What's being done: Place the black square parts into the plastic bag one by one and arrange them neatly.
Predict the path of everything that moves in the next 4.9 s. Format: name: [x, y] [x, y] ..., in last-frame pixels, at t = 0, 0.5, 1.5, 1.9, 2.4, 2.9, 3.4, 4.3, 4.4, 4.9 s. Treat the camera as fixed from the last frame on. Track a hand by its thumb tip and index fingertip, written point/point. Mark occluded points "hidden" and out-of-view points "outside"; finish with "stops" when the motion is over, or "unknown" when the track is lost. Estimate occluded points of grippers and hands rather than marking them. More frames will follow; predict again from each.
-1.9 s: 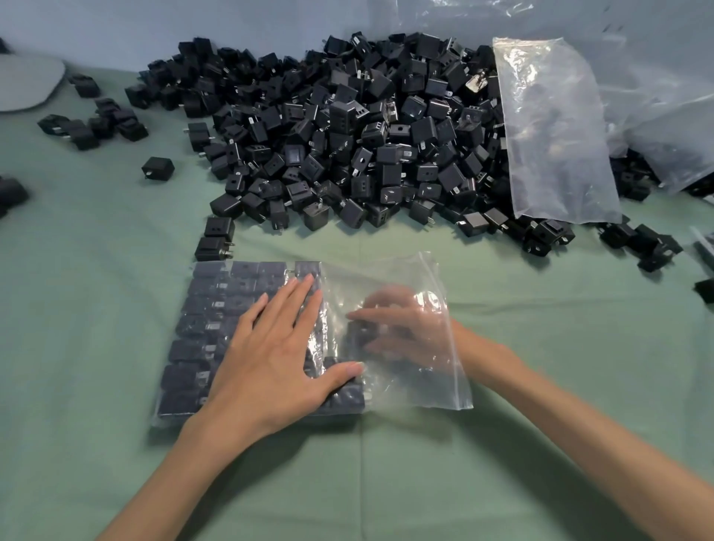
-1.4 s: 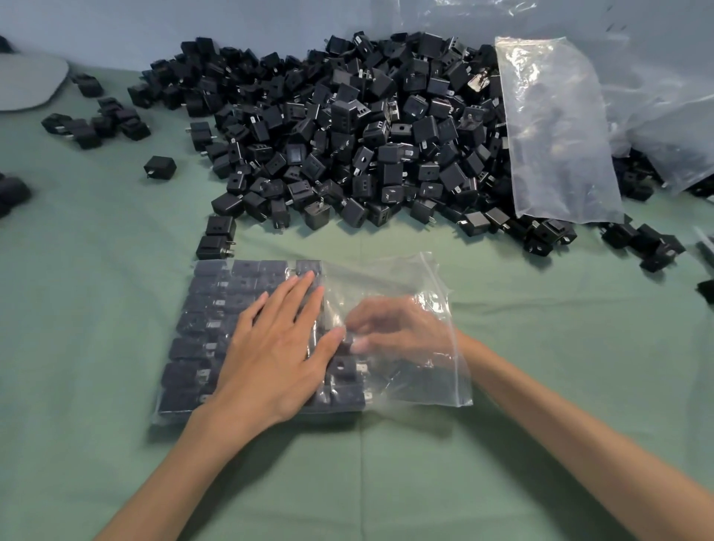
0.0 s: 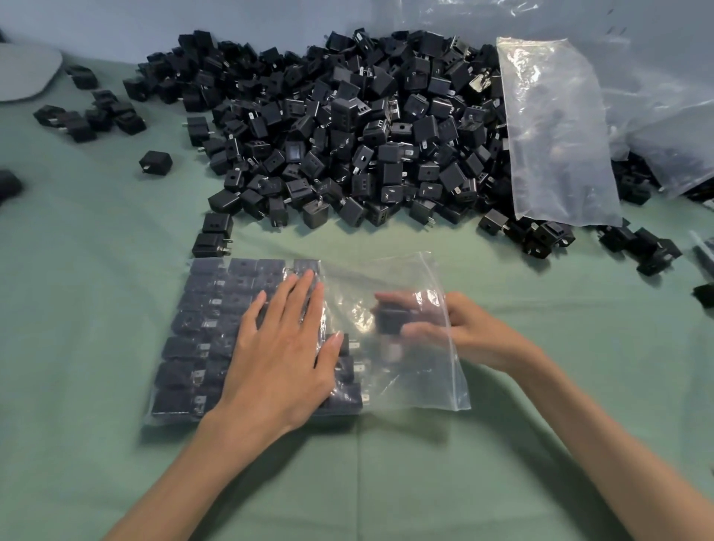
black square charger plug: [393, 320] [336, 323] [341, 324] [341, 324] [341, 324] [341, 324] [341, 324] hidden hidden hidden
black square charger plug: [493, 222] [493, 222] [488, 221] [475, 257] [406, 306] [339, 300] [339, 305] [340, 303] [340, 303] hidden
black square charger plug: hidden hidden hidden hidden hidden hidden hidden [438, 218] [464, 271] [363, 281]
left hand: [331, 329]/[316, 268] [333, 327]/[319, 269] [338, 333]/[335, 275] [337, 333]/[332, 275] [337, 334]/[332, 275] [339, 333]/[327, 270] [340, 333]/[336, 274] stops
right hand: [398, 330]/[376, 303] [352, 315]/[341, 302] [473, 224]/[493, 215] [468, 270]/[471, 239] [404, 300]/[399, 309] [342, 300]/[327, 280] [362, 309]/[341, 299] [437, 201]/[423, 217] [446, 254]/[445, 270] [367, 292]/[355, 278]

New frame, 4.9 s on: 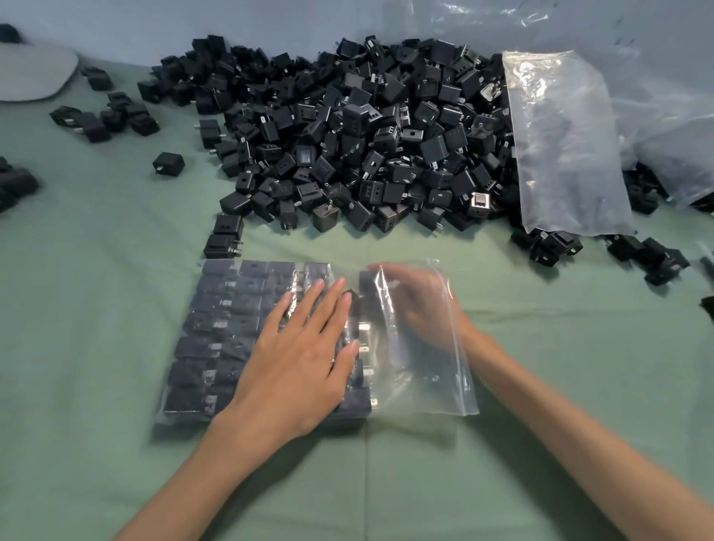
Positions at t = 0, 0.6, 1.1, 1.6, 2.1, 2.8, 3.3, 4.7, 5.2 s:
clear zip bag of black chargers: [317, 340] [317, 340] [317, 340] [317, 340] [317, 340] [317, 340] [319, 342] [320, 319] [318, 330]
black square charger plug: [371, 284] [371, 289] [353, 291] [350, 288] hidden hidden hidden hidden hidden
black square charger plug: [386, 219] [386, 219] [386, 219] [386, 219] [386, 219] [426, 233] [411, 310] [394, 269] [373, 278]
left hand: [351, 338]/[345, 279] [348, 334]/[346, 278] [355, 336]/[346, 275] [365, 318]/[350, 263] [365, 316]/[348, 262] [370, 322]/[350, 262] [371, 324]/[349, 264] [375, 290]/[350, 272] [374, 305]/[351, 277]
right hand: [375, 295]/[363, 282] [391, 297]/[366, 285] [375, 294]/[358, 272] [397, 305]/[365, 288] [456, 216]/[434, 224] [426, 221]/[422, 223] [411, 319]/[391, 294] [387, 270]/[382, 261] [401, 289]/[389, 266]

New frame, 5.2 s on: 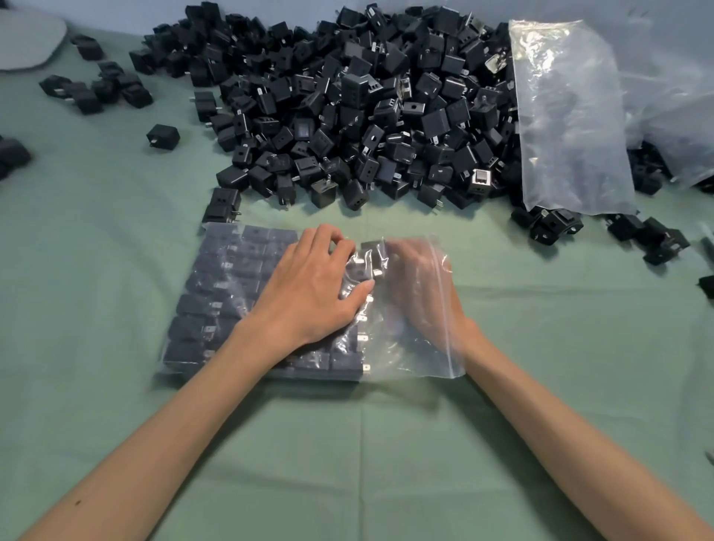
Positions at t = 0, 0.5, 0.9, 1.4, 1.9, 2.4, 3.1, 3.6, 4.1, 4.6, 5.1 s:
black square charger plug: [371, 254] [360, 248] [357, 246] [347, 246] [347, 246] hidden hidden hidden hidden hidden hidden
black square charger plug: [430, 195] [430, 195] [430, 195] [430, 195] [430, 195] [430, 195] [432, 199] [433, 310] [395, 350] [387, 360] [388, 362]
left hand: [372, 280]/[349, 253] [359, 274]/[341, 246] [373, 278]/[368, 232] [358, 276]/[339, 222] [367, 285]/[339, 224] [366, 280]/[344, 223] [369, 281]/[345, 225] [361, 290]/[351, 253] [360, 303]/[352, 246] stops
right hand: [400, 265]/[387, 243] [371, 254]/[362, 244] [371, 269]/[361, 239] [375, 269]/[360, 258] [368, 276]/[361, 272] [413, 306]/[377, 276] [423, 194]/[445, 198] [424, 320]/[414, 290] [394, 362]/[381, 338] [392, 358]/[375, 341] [397, 356]/[393, 350]

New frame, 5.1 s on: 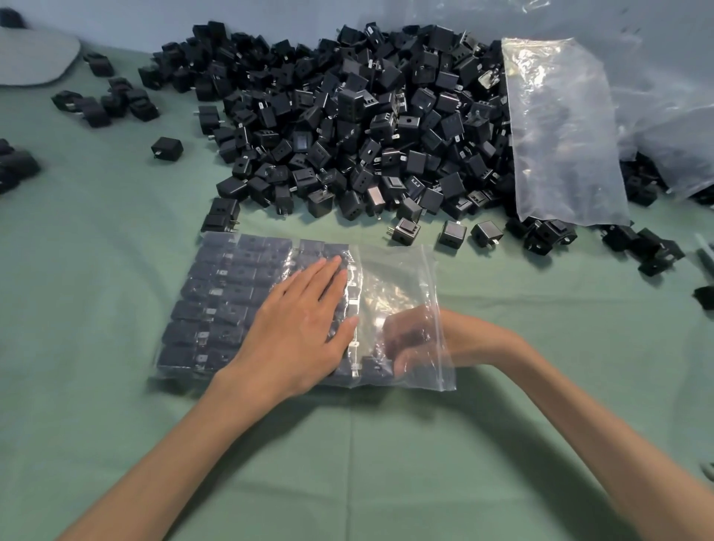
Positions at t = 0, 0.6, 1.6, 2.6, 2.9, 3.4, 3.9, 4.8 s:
black square charger plug: [452, 234] [448, 238] [387, 332] [374, 344] stops
left hand: [357, 310]/[347, 252] [398, 343]/[352, 262] [395, 336]/[351, 261] [339, 301]/[343, 264] [334, 296]/[345, 263] [360, 315]/[359, 261] [343, 308]/[357, 271] [385, 334]/[354, 256]
right hand: [388, 363]/[383, 358] [450, 240]/[438, 228] [392, 343]/[371, 304] [390, 350]/[389, 355] [381, 374]/[375, 362] [383, 372]/[359, 335] [384, 347]/[371, 345] [395, 241]/[408, 221]

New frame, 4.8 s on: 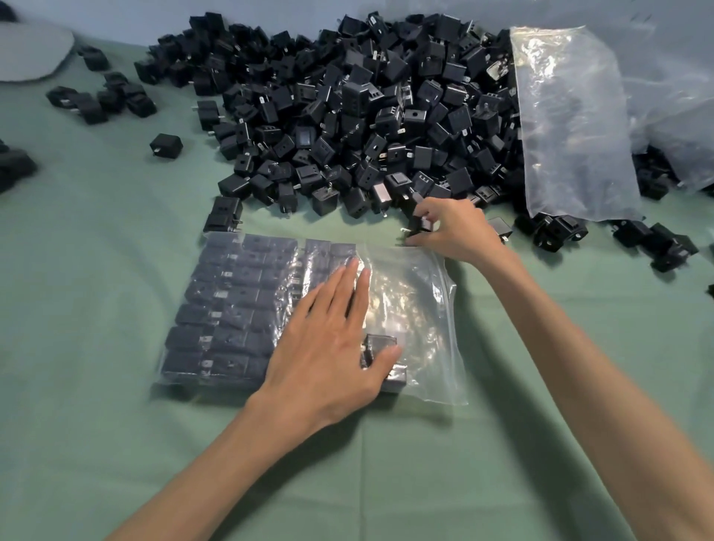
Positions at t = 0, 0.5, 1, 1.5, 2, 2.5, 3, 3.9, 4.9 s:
black square charger plug: [422, 226] [433, 319] [386, 320] [386, 327] [385, 328] [381, 327] stops
black square charger plug: [499, 230] [499, 230] [499, 230] [499, 230] [499, 230] [499, 230] [499, 230] [493, 232] [423, 316]
left hand: [396, 338]/[362, 257] [346, 290]/[353, 257] [350, 307]/[360, 265] [378, 334]/[386, 296] [393, 347]/[391, 292] [403, 390]/[389, 285] [384, 401]/[352, 274] [392, 343]/[392, 285] [353, 318]/[343, 252]
right hand: [402, 239]/[414, 219] [432, 325]/[419, 285] [384, 314]/[372, 301] [397, 325]/[395, 319] [396, 369]/[406, 355] [396, 356]/[403, 353] [388, 353]/[412, 356] [490, 226]/[498, 205] [410, 333]/[403, 304]

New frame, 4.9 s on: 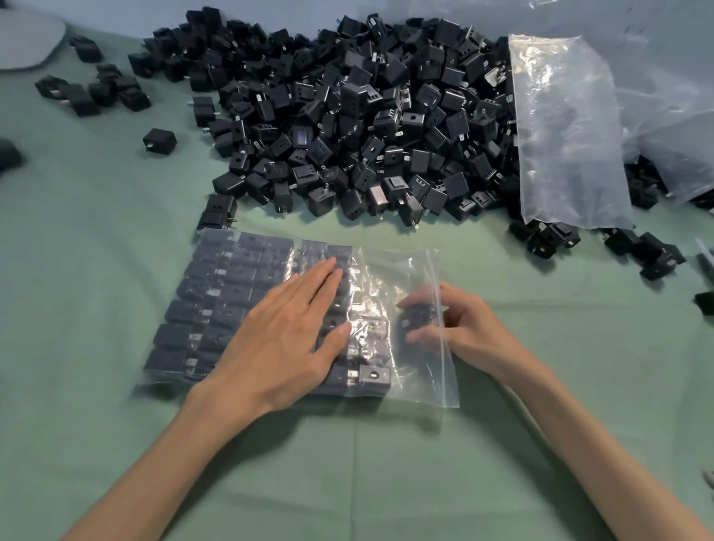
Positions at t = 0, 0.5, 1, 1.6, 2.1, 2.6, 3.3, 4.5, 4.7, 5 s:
black square charger plug: [418, 320] [373, 301] [372, 306] [373, 305] [372, 308] [371, 308] hidden hidden hidden hidden
black square charger plug: [411, 210] [411, 210] [411, 210] [411, 210] [411, 210] [411, 210] [411, 210] [392, 284] [389, 285] [376, 290]
left hand: [348, 322]/[339, 254] [348, 321]/[343, 259] [353, 326]/[352, 264] [370, 365]/[362, 277] [380, 376]/[374, 287] [380, 375]/[356, 268] [396, 369]/[387, 289] stops
right hand: [404, 336]/[398, 307] [375, 305]/[358, 290] [378, 308]/[380, 294] [376, 339]/[380, 300] [378, 325]/[362, 291] [377, 302]/[360, 292] [418, 201]/[423, 190] [379, 293]/[378, 270] [378, 293]/[378, 275] [383, 298]/[375, 275]

